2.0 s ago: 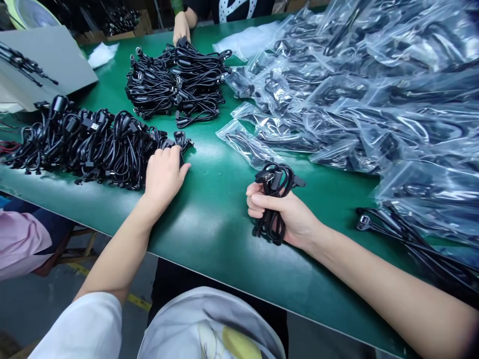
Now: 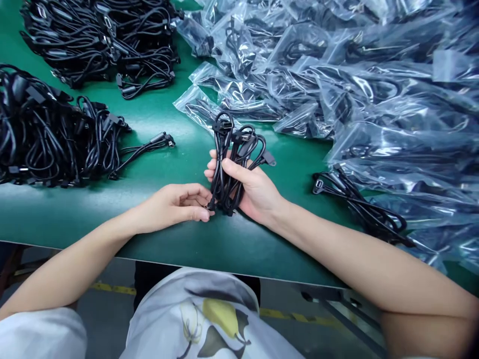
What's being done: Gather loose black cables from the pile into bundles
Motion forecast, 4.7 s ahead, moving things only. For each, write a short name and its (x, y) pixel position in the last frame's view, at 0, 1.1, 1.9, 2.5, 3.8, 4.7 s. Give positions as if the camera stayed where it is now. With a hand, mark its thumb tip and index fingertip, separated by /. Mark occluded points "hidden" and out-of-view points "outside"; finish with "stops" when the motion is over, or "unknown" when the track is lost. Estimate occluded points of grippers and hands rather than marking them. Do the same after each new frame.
bundle of black cables: (239, 168) (222, 183) (221, 190) (221, 189) (232, 179) (223, 190)
coiled black cable: (222, 163) (194, 178) (180, 188) (180, 188) hidden hidden
coiled black cable: (141, 152) (141, 152) (141, 152) (141, 152) (144, 147) (192, 181)
left hand: (212, 214)/(210, 207) (193, 178)/(186, 164) (178, 168)/(184, 163) (185, 177)/(182, 156) (153, 153)/(151, 142) (176, 154)/(171, 150)
right hand: (220, 158)/(213, 153) (196, 190)/(205, 187) (195, 198)/(202, 197) (195, 201)/(198, 187) (210, 189)/(210, 178) (195, 202)/(207, 194)

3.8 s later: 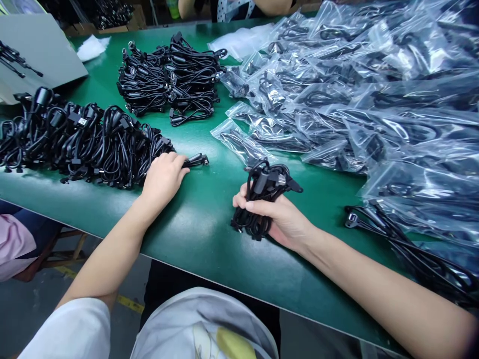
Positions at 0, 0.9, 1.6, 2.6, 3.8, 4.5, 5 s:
bundle of black cables: (263, 199) (250, 189) (236, 202) (244, 193) (227, 201) stops
coiled black cable: (186, 164) (227, 198) (224, 206) (225, 199) (223, 206) stops
left hand: (190, 169)/(190, 161) (215, 173)/(209, 168) (213, 178)/(207, 168) (230, 190)/(219, 191) (218, 181)/(209, 189) (223, 183)/(209, 186) (221, 183)/(215, 181)
right hand: (242, 205)/(241, 196) (227, 215)/(236, 210) (226, 217)/(229, 207) (229, 215)/(233, 205) (224, 216)/(226, 213) (226, 215)/(228, 212) (226, 214)/(230, 208)

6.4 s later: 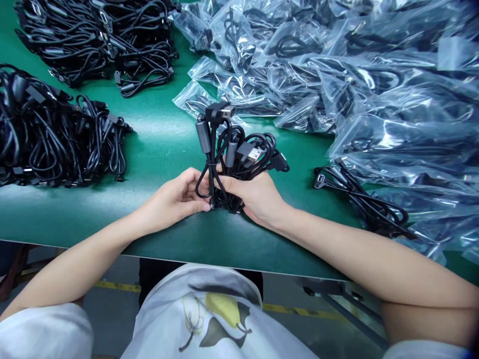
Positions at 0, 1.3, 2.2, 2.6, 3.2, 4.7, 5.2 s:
bundle of black cables: (236, 165) (131, 26) (136, 14) stops
coiled black USB cable: hidden hidden (90, 135) (183, 159) (189, 181) stops
left hand: (211, 207)/(207, 189) (210, 212)/(211, 202) (109, 147)/(101, 125) (177, 161)/(178, 132) (180, 164)/(181, 149) (173, 161)/(168, 152) (177, 163)/(167, 158)
right hand: (212, 178)/(215, 177) (140, 67)/(125, 17) (199, 118)/(189, 108) (172, 190)/(168, 174) (186, 195)/(190, 212) (196, 202)/(189, 209) (197, 203)/(190, 212)

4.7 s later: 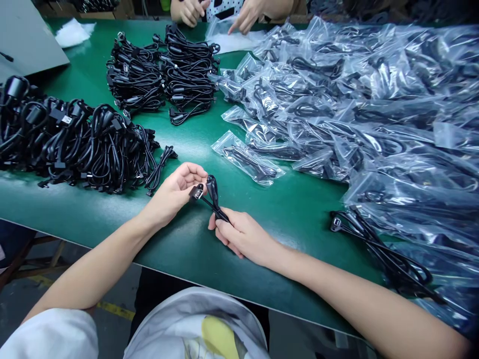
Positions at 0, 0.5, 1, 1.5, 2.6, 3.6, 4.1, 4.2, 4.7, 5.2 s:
coiled black USB cable: (216, 204) (215, 207) (218, 202) (222, 211) (253, 181) (256, 180) (259, 179) (261, 179) (256, 203) (247, 215)
coiled black USB cable: (159, 169) (159, 169) (159, 169) (159, 169) (159, 169) (159, 169) (159, 169) (159, 169) (163, 161) (221, 202)
left hand: (210, 186)/(204, 177) (212, 187)/(202, 180) (207, 173)/(201, 177) (207, 176)/(205, 175) (232, 218)/(229, 217) (238, 220)/(234, 217) (233, 217)/(230, 216) (233, 218)/(230, 217) (169, 167)/(168, 155) (215, 190)/(213, 181)
right hand: (219, 224)/(212, 229) (220, 225)/(213, 232) (222, 221)/(215, 227) (217, 208)/(207, 216) (250, 173)/(256, 169) (253, 170)/(264, 169) (254, 170)/(263, 169) (255, 171)/(263, 170) (233, 189)/(231, 191) (219, 205)/(214, 214)

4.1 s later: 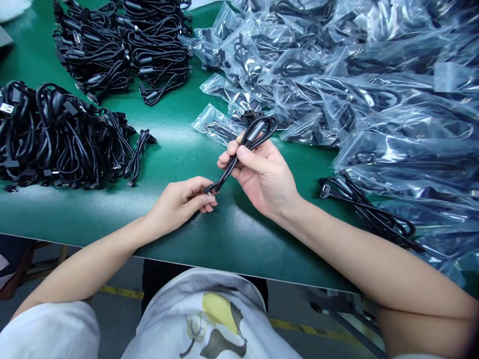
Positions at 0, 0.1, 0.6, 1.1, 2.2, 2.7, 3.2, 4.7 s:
coiled black USB cable: (239, 153) (241, 152) (239, 180) (230, 193) (226, 196) (230, 192) (231, 187) (246, 176)
coiled black USB cable: (138, 156) (138, 156) (138, 148) (200, 183) (191, 183) (192, 183) (193, 185) (236, 154)
left hand: (218, 197)/(215, 197) (218, 198)/(216, 198) (148, 154)/(145, 141) (192, 171)/(192, 162) (187, 176)/(181, 172) (184, 173)/(179, 164) (182, 174)/(183, 159) (207, 190)/(200, 188)
right hand: (231, 143)/(242, 141) (231, 144)/(242, 141) (213, 167)/(212, 171) (198, 186)/(197, 197) (216, 194)/(207, 198) (216, 195)/(208, 198) (205, 190)/(208, 199) (218, 160)/(219, 159)

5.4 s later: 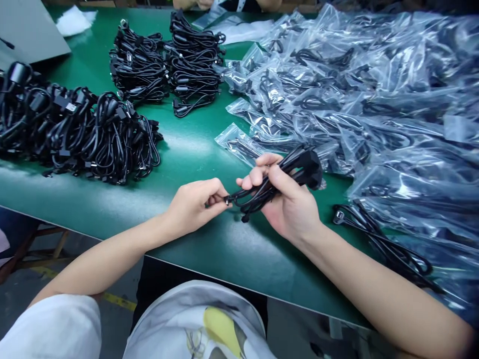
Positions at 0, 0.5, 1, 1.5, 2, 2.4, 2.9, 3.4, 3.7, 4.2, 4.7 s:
coiled black USB cable: (278, 184) (261, 198) (269, 200) (302, 173) (272, 181) (272, 181) (275, 182) (274, 183) (271, 183) (275, 184) (275, 184)
coiled black USB cable: (266, 177) (241, 164) (191, 209) (209, 226) (216, 237) (217, 240) (216, 241) (217, 245) (216, 246) (219, 247) (221, 248)
left hand: (229, 202)/(222, 203) (201, 162)/(199, 162) (206, 162)/(205, 171) (233, 195)/(232, 204) (236, 203)/(235, 209) (238, 208)/(236, 213) (238, 210)/(236, 215) (241, 217)/(234, 223) (243, 220)/(233, 224) (242, 217)/(234, 222) (243, 218)/(236, 222)
right hand: (266, 162)/(260, 164) (247, 176)/(231, 183) (247, 172)/(245, 189) (315, 122)/(282, 168) (284, 140)/(264, 176) (283, 138)/(264, 177) (287, 136)/(268, 179) (286, 140)/(268, 180) (287, 140)/(265, 181) (293, 142)/(267, 181) (294, 144)/(268, 180)

